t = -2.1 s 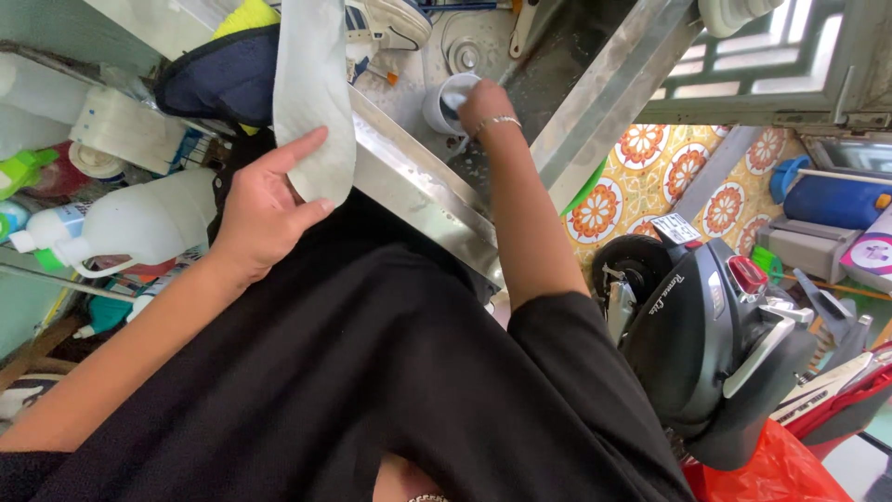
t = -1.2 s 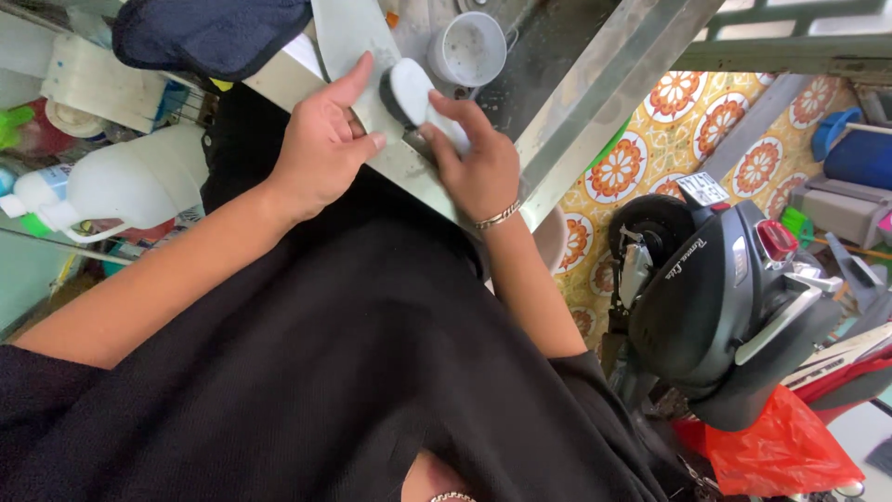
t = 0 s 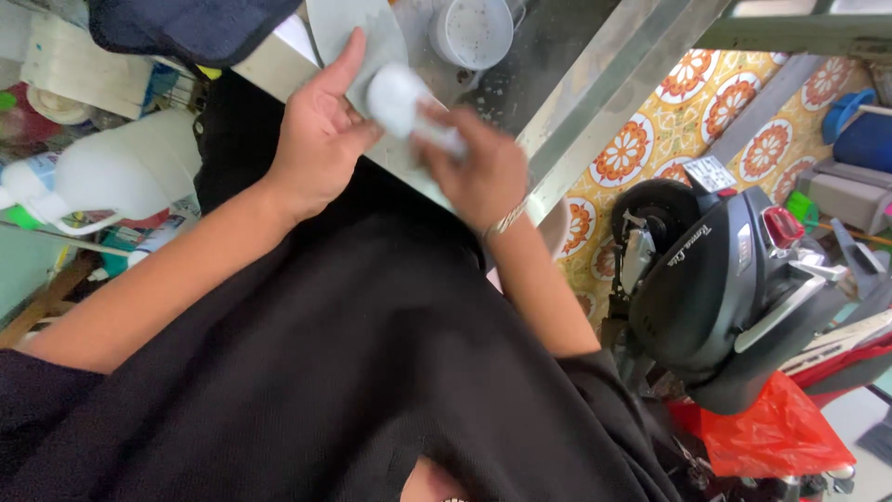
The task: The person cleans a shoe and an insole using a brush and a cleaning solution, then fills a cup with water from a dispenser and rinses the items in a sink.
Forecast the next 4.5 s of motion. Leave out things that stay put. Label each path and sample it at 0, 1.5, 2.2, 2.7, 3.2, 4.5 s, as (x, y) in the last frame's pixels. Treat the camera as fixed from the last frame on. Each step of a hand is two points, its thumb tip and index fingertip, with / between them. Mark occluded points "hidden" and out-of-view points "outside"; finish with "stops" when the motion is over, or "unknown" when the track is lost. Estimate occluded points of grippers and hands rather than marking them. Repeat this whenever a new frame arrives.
pale grey insole: (354, 31) (349, 13) (345, 16) (359, 22) (383, 23) (389, 16)
pale blue handled brush: (414, 114) (384, 137) (412, 116) (378, 141) (418, 98) (396, 133)
left hand: (384, 123)/(366, 26) (374, 131)/(364, 39) (360, 123)/(355, 50) (374, 145)/(336, 28) (376, 157)/(353, 45) (385, 154)/(371, 45)
right hand: (416, 149)/(425, 113) (406, 150)/(414, 113) (413, 137)/(423, 105) (399, 152)/(406, 116) (415, 138)/(419, 99) (417, 141)/(428, 102)

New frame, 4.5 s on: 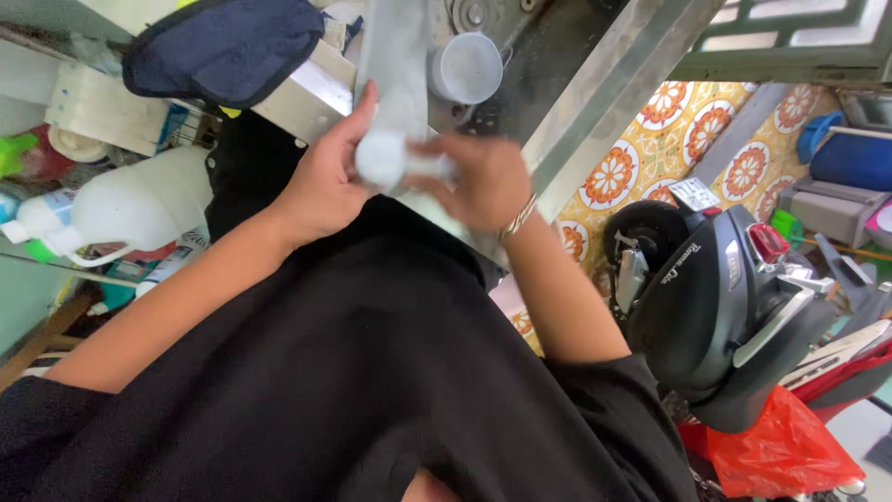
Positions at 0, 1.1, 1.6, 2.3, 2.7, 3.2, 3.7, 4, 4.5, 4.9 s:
pale grey insole: (394, 59) (384, 72) (384, 66) (383, 66) (385, 63) (437, 70) (430, 77) (442, 76) (421, 76) (449, 86)
pale blue handled brush: (401, 160) (441, 110) (412, 148) (440, 105) (400, 137) (432, 102) (384, 154) (407, 143) (427, 129) (412, 152)
left hand: (391, 180)/(378, 83) (376, 186)/(371, 92) (372, 182)/(369, 91) (367, 178)/(367, 81) (356, 170)/(357, 90) (364, 173)/(384, 108) (364, 171)/(379, 104) (362, 170)/(378, 104) (367, 170)/(377, 100) (368, 169)/(371, 91)
right hand: (421, 168)/(431, 132) (426, 146)/(437, 112) (423, 156)/(437, 125) (419, 141)/(433, 107) (402, 159)/(414, 126) (416, 132)/(436, 101) (407, 160)/(420, 126) (422, 149)/(438, 117) (422, 157)/(438, 128) (429, 161)/(442, 132)

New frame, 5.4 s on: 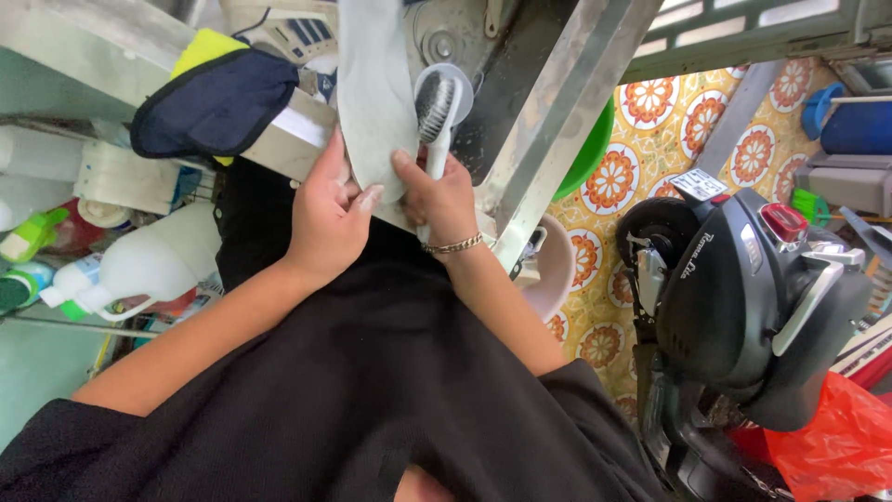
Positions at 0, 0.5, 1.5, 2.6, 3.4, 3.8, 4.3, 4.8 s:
pale grey insole: (374, 81) (338, 117) (347, 141) (386, 102) (373, 99) (372, 106) (376, 95) (382, 105)
pale blue handled brush: (438, 132) (487, 94) (456, 84) (395, 183) (425, 153) (397, 190) (425, 153) (415, 173)
left hand: (378, 189)/(350, 111) (270, 76)/(266, 55) (338, 217)/(339, 158) (383, 188)/(379, 115) (386, 183)/(362, 108) (382, 180)/(362, 103) (381, 188)/(366, 111) (382, 197)/(369, 121)
right hand: (402, 156)/(409, 159) (457, 140)/(474, 114) (466, 116)/(478, 89) (407, 196)/(413, 172) (413, 185)/(422, 152) (409, 206)/(416, 176) (413, 188)/(421, 154) (414, 193)/(423, 161)

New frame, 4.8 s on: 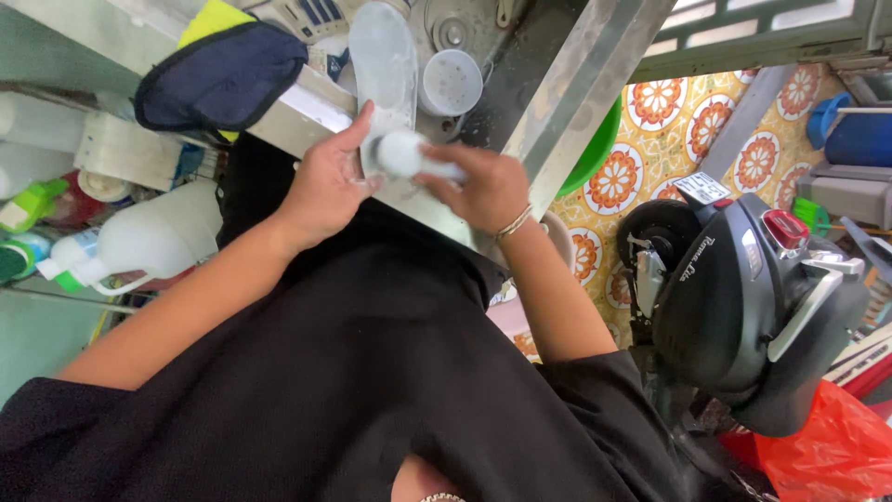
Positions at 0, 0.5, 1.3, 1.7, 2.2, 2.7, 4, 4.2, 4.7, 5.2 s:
pale grey insole: (386, 86) (377, 81) outside outside outside (316, 14) (379, 84) stops
pale blue handled brush: (417, 159) (392, 174) (424, 53) stops
orange scrub brush: hidden hidden hidden hidden outside (435, 85) (410, 135) (419, 140) (400, 175) (391, 175)
left hand: (383, 180)/(373, 103) (380, 176)/(368, 100) (330, 98)/(302, 32) (333, 87)/(303, 25) (339, 93)/(313, 21) (345, 124)/(332, 49) (386, 176)/(372, 96) (391, 176)/(377, 98) (381, 174)/(371, 95) (383, 168)/(372, 95)
right hand: (416, 177)/(426, 145) (399, 194)/(406, 163) (447, 13)/(452, 5) outside outside (442, 105)/(450, 93) (408, 165)/(409, 117) (420, 166)/(418, 119) (409, 185)/(400, 144) (403, 190)/(397, 149)

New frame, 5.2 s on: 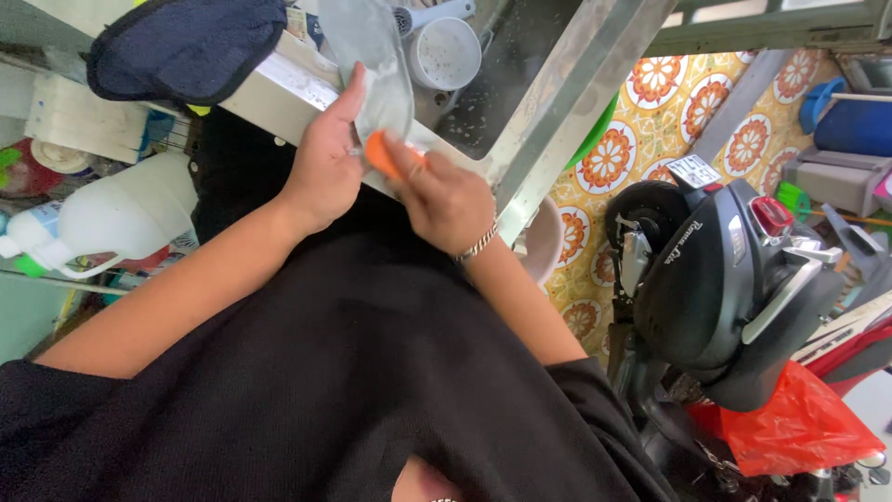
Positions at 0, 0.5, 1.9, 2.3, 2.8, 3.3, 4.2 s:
pale grey insole: (374, 59) (368, 59) (354, 58) (363, 62) (337, 85) (343, 79) (351, 85)
orange scrub brush: (389, 158) (407, 125) (402, 120) (374, 152) (367, 127) (325, 148) (357, 134)
left hand: (380, 149)/(369, 66) (370, 138)/(367, 68) (374, 136)/(380, 78) (354, 151)/(375, 91) (349, 169)/(325, 69) (350, 162)/(331, 55) (351, 178)/(336, 68)
right hand: (402, 174)/(396, 130) (407, 152)/(410, 104) (405, 149)/(407, 98) (393, 167)/(381, 112) (381, 145)/(358, 93) (359, 156)/(323, 114) (377, 149)/(353, 96)

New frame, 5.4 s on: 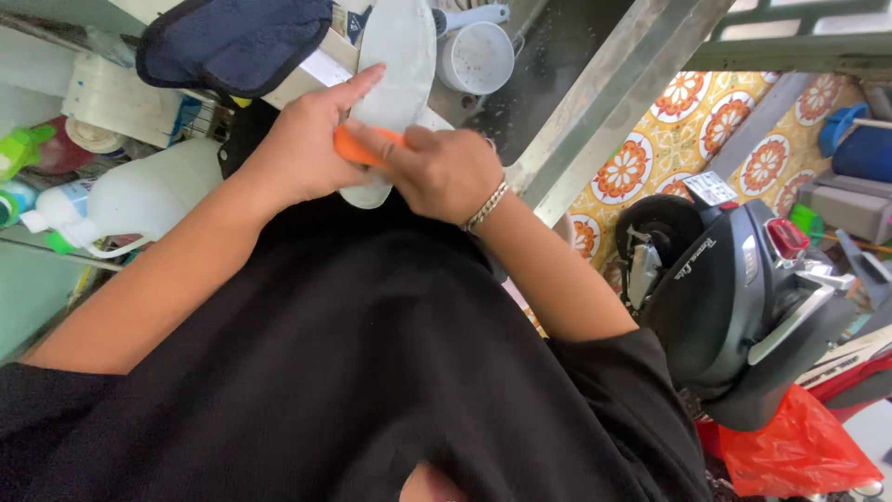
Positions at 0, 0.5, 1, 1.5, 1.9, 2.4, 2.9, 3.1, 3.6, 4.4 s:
pale grey insole: (393, 89) (387, 91) (384, 96) (395, 82) (402, 82) outside outside stops
orange scrub brush: (371, 146) (399, 100) (407, 80) (379, 139) (574, 78) (621, 77) (638, 26) outside (582, 5) outside
left hand: (385, 180)/(383, 64) (376, 185)/(372, 66) (384, 186)/(372, 54) (377, 186)/(369, 62) (391, 161)/(380, 52) outside outside outside outside (189, 49)/outside
right hand: (397, 156)/(368, 112) (402, 135)/(390, 84) (412, 109)/(397, 56) (399, 149)/(378, 101) (521, 96)/(560, 44) (545, 107)/(596, 54) (553, 75)/(610, 16) (548, 47)/outside (519, 51)/outside outside

